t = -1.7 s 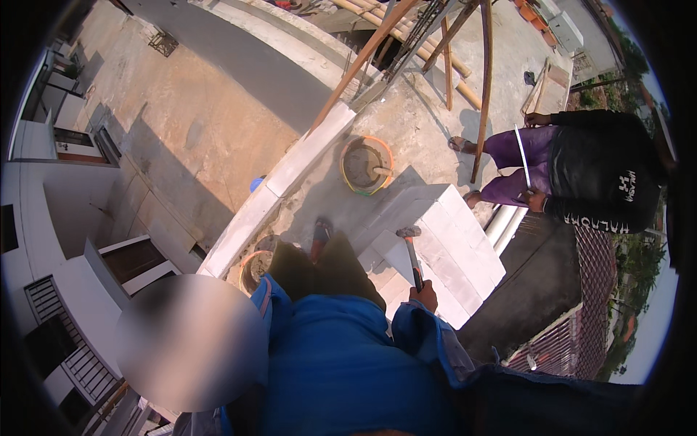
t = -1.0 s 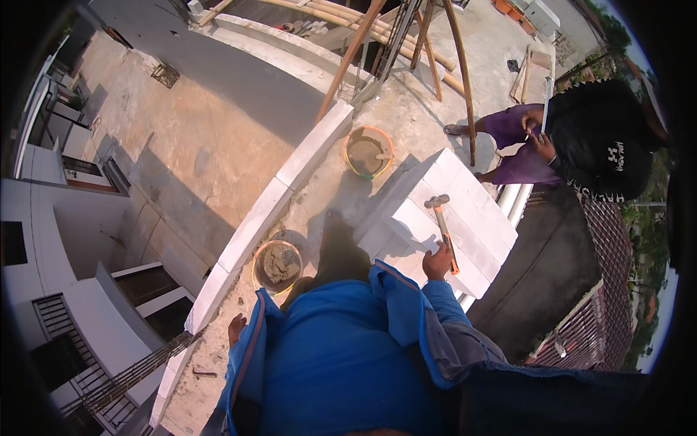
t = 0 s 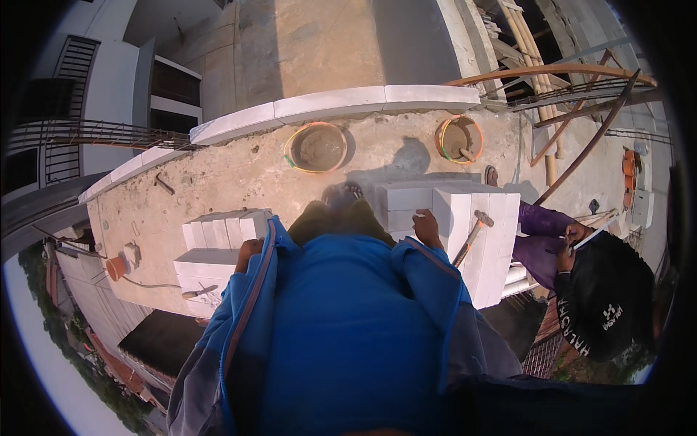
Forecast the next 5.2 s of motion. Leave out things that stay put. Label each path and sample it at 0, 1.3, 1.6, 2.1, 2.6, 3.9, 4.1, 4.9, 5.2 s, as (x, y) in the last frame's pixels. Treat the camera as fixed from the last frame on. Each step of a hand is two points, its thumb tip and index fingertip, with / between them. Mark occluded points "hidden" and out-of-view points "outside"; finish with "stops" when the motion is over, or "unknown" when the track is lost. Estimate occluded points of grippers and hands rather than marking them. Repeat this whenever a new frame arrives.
left hand: (261, 237)/(258, 249) (222, 250)/(220, 245) (211, 233)/(211, 223) (214, 211)/(220, 210) (200, 204)/(204, 203) (235, 206)/(238, 201) (254, 204)/(257, 196) (251, 227)/(250, 215) (253, 238)/(251, 226)
right hand: (412, 216)/(414, 212) (353, 243)/(358, 238) (355, 277)/(362, 273) (338, 274)/(345, 269) (319, 253)/(327, 250) (356, 276)/(359, 275) (377, 280)/(381, 278) (379, 282)/(381, 280) (383, 284)/(386, 282)

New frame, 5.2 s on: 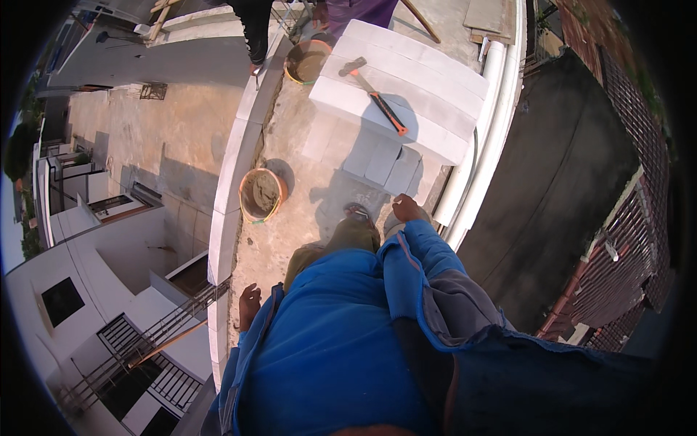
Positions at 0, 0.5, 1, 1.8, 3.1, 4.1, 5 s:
left hand: (257, 290)/(254, 285) (262, 295)/(261, 292) (261, 294)/(258, 289) (260, 298)/(259, 293) (263, 299)/(259, 295) (263, 303)/(260, 298) (269, 290)/(274, 286)

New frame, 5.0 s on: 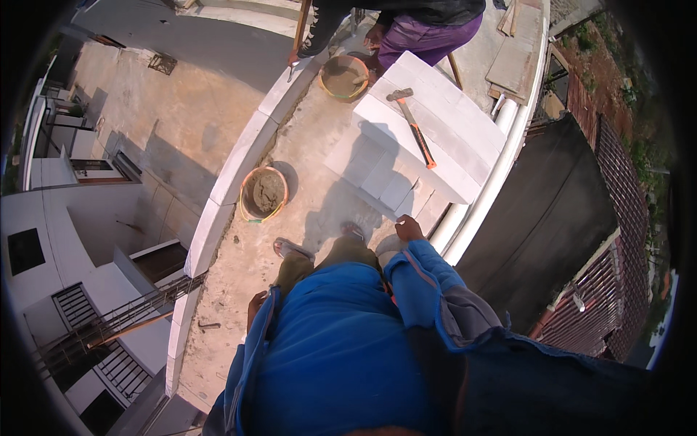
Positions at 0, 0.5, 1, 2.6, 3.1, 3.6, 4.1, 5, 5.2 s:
left hand: (265, 294)/(268, 291) (245, 295)/(245, 293) (209, 286)/(210, 282) unknown
right hand: (394, 224)/(396, 220) (353, 239)/(356, 234) (333, 239)/(338, 232) (343, 156)/(346, 156) (341, 130)/(342, 128) (328, 133)/(332, 129) (348, 92)/(352, 90) (369, 77)/(371, 78) (376, 76)/(374, 76)

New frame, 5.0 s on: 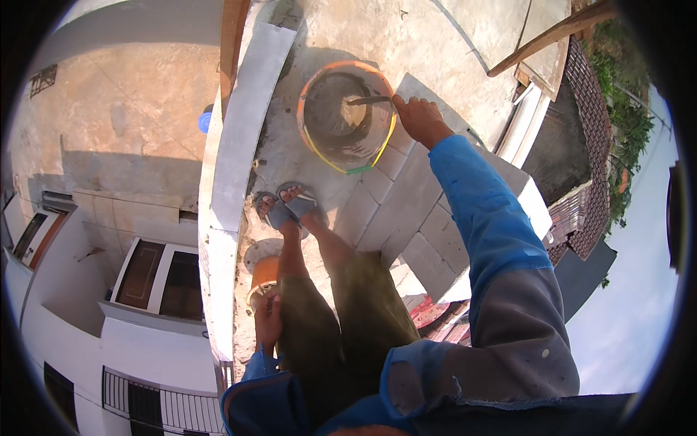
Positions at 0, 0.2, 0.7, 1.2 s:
mortar trowel with wooden handle: (377, 100) (384, 105) (404, 82) (386, 85)
left hand: (277, 297)/(279, 292) (280, 267)/(279, 261) (312, 240)/(311, 236) (304, 235)/(304, 231)
right hand: (404, 112)/(403, 106) (413, 106)/(407, 100) (445, 74)/(437, 68) (414, 96)/(414, 93)

